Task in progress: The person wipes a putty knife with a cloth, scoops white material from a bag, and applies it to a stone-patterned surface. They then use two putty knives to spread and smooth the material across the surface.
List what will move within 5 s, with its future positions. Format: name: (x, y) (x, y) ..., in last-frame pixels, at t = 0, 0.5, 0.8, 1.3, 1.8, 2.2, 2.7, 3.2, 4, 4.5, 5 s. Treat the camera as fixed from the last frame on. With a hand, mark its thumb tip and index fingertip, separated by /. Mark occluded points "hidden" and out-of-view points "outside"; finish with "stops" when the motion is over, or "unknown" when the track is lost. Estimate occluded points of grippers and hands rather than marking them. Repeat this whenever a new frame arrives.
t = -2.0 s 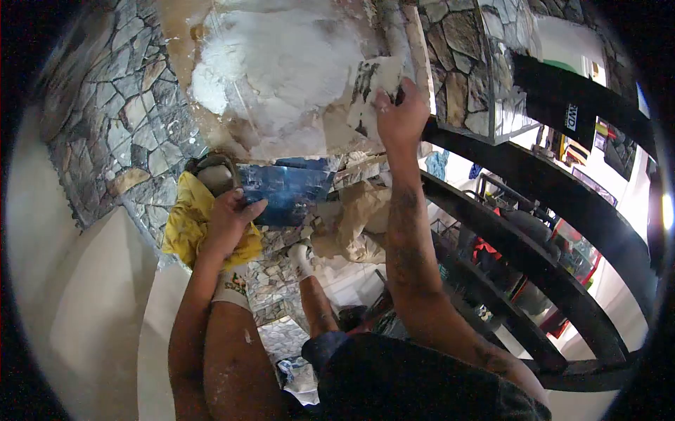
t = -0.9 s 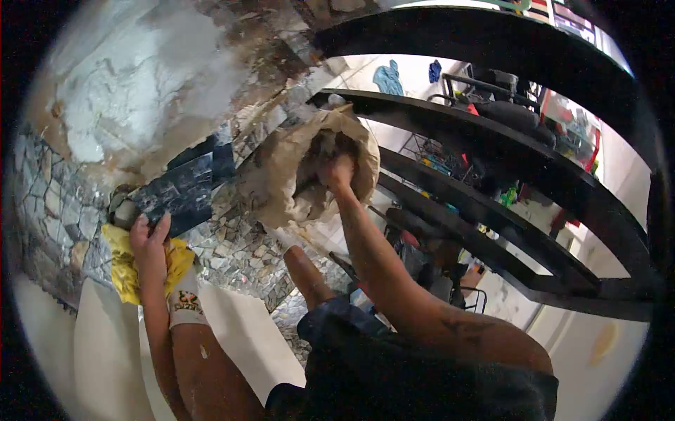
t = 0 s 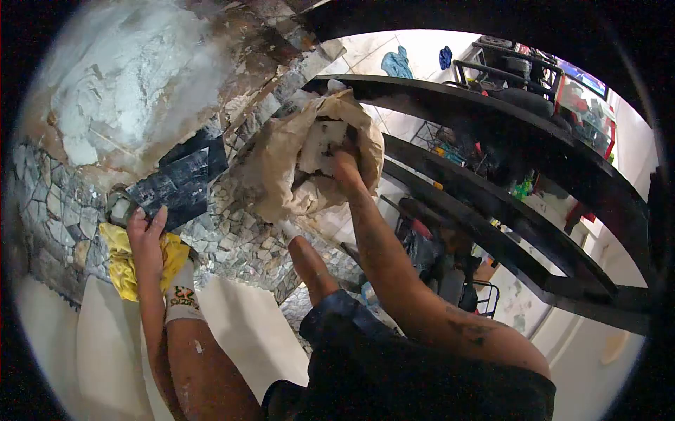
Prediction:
plaster-coated white putty knife: (323, 147) (328, 148) (332, 154) (340, 163) (292, 97) (255, 33) (247, 28) (170, 38) (141, 43) (192, 21) (322, 138)
wide blue steel putty knife: (172, 189) (171, 193) (171, 193) (169, 195) (163, 198) (150, 205) (146, 204) (144, 207) (139, 209) (147, 200) (151, 196)
left hand: (161, 209)/(157, 203) (162, 211)/(159, 205) (161, 209)/(157, 206) (160, 212)/(159, 204) (152, 217)/(150, 213) (144, 221)/(142, 216) (139, 224)/(139, 215) (136, 225)/(139, 220) (133, 226)/(133, 221) (139, 219)/(140, 217) (145, 212)/(143, 209)
right hand: (330, 142)/(338, 131) (335, 149)/(342, 133) (338, 154)/(341, 141) (345, 157)/(345, 149) (282, 85)/(281, 79) (237, 25)/(244, 18) (223, 18)/(229, 14) (139, 35)/(148, 13) (111, 38)/(106, 15) (153, 35)/(152, 3) (309, 148)/(318, 131)

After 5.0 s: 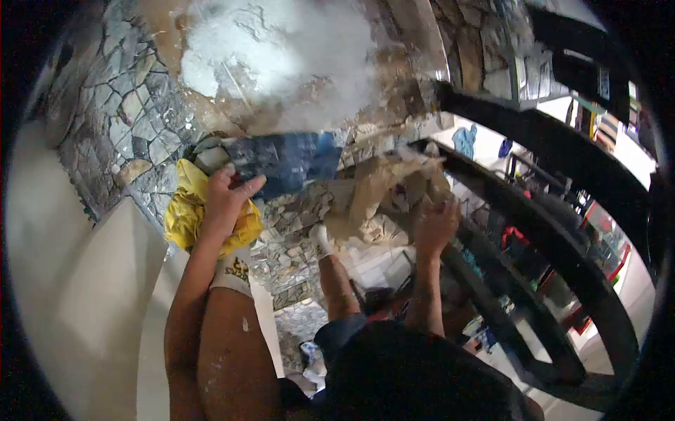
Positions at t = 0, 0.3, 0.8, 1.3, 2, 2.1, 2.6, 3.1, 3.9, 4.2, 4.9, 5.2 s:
plaster-coated white putty knife: (413, 189) (395, 199) (395, 199) hidden hidden hidden hidden hidden hidden hidden hidden hidden
wide blue steel putty knife: (272, 165) (239, 144) (235, 153) (212, 168) (270, 211) (270, 212) stops
dark blue steel putty knife: (323, 153) (310, 155) (318, 159) (327, 148) (325, 96) (353, 81) (335, 72) (352, 57) (347, 64) (352, 53) (350, 54) (340, 57)
left hand: (260, 176)/(255, 172) (227, 166)/(226, 158) (219, 176)/(217, 163) (184, 162)/(179, 160) (268, 209)/(257, 185) (267, 211)/(257, 187) (267, 212)/(257, 185) (261, 212)/(252, 188) (264, 209)/(255, 185) (263, 213)/(254, 190) (264, 216)/(256, 192) (262, 211)/(255, 188)
right hand: (419, 197)/(431, 188) (302, 173)/(302, 181) (319, 170)/(327, 182) (372, 168)/(373, 176) (354, 106)/(338, 92) (368, 96)/(350, 79) (362, 90)/(345, 72) (364, 77)/(348, 58) (372, 77)/(358, 62) (362, 74)/(345, 52) (360, 68)/(346, 49) (361, 72)/(346, 55)

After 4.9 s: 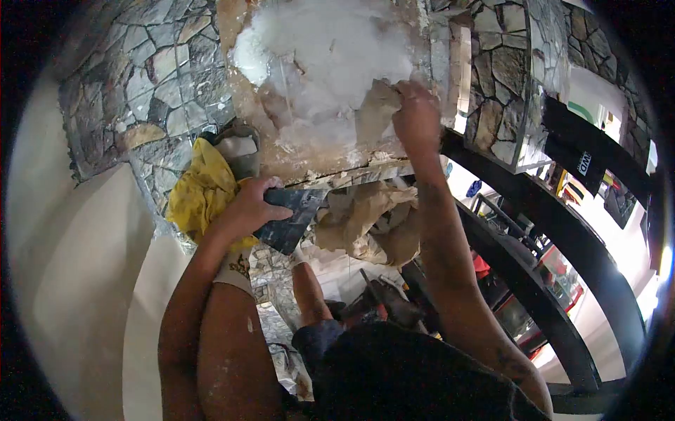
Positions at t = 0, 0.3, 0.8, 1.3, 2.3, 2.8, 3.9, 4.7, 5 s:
dark blue steel putty knife: (394, 91) (384, 90) (388, 84) (389, 77) (380, 98) (407, 130) (379, 93) (386, 100) (391, 88)
right hand: (403, 107)/(398, 88) (401, 111)/(394, 92) (400, 103)/(400, 83) (404, 99)/(399, 77) (396, 116)/(391, 92) (408, 131)/(416, 119) (390, 120)/(386, 97) (400, 113)/(389, 98) (399, 108)/(388, 93)

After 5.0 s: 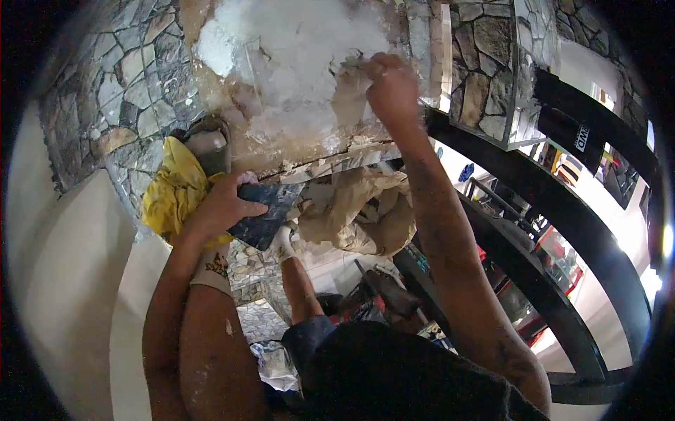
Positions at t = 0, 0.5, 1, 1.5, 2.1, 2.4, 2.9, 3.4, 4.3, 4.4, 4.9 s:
dark blue steel putty knife: (365, 66) (359, 60) (354, 56) (354, 54) (360, 49) (355, 50) (358, 47) (363, 51) (392, 99) (395, 97) (391, 90)
right hand: (375, 86)/(362, 72) (374, 77)/(359, 60) (374, 72)/(362, 52) (370, 69)/(363, 46) (374, 67)/(362, 44) (374, 66)/(367, 43) (370, 60)/(363, 43) (370, 70)/(362, 48) (402, 85)/(407, 82) (407, 86)/(409, 85) (409, 74)/(415, 76)

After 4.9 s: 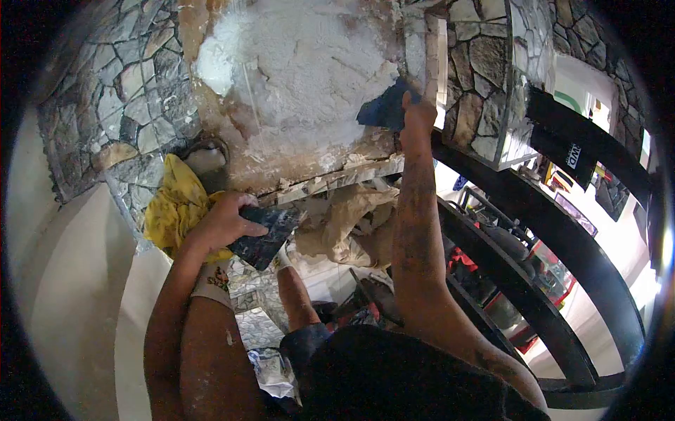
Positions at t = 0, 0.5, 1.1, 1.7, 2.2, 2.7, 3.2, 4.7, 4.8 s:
wide blue steel putty knife: (266, 234) (267, 234) (265, 235) (265, 235) (266, 236) (266, 236) (266, 234) (346, 87) (345, 84)
dark blue steel putty knife: (386, 108) (374, 67) (364, 100) (335, 150) (360, 97) (341, 91) (374, 104) (380, 126) (378, 127)
left hand: (264, 234)/(257, 213) (263, 233)/(253, 211) (262, 234)/(252, 210) (263, 231)/(255, 216) (262, 235)/(254, 213) (263, 232)/(253, 209) (258, 233)/(249, 211) (347, 87)/(330, 80) (344, 82)/(327, 75)
right hand: (404, 92)/(410, 94) (377, 53)/(379, 45) (375, 116)/(371, 99) (354, 149)/(350, 153) (365, 87)/(377, 87) (347, 118)/(341, 106) (389, 123)/(378, 107) (386, 134)/(398, 125) (387, 138)/(399, 132)

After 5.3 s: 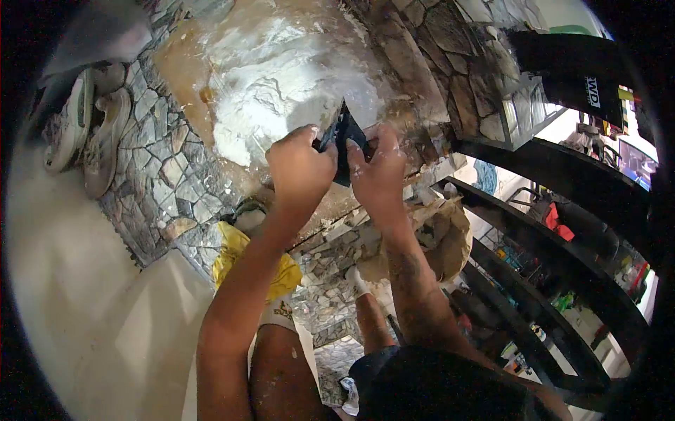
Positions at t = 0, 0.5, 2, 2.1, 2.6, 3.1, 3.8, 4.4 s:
wide blue steel putty knife: (331, 135) (337, 133) (315, 158) (315, 156) (315, 165) (292, 163) (335, 120) (321, 140)
dark blue steel putty knife: (351, 142) (363, 125) (380, 153) (340, 160) (342, 164) (372, 147) (363, 143) (391, 156)
left hand: (328, 144)/(316, 136) (331, 149)/(318, 144) (339, 195)/(334, 192) (340, 194)/(337, 190) (346, 206)/(344, 199) (287, 170)/(285, 172) (330, 127)/(316, 114) (317, 154)/(308, 145)
right hand: (355, 146)/(370, 137) (371, 128)/(388, 126) (400, 164)/(385, 145) (380, 181)/(363, 164) (371, 169)/(355, 157) (388, 185)/(382, 177) (380, 179)/(372, 170) (409, 156)/(423, 153)

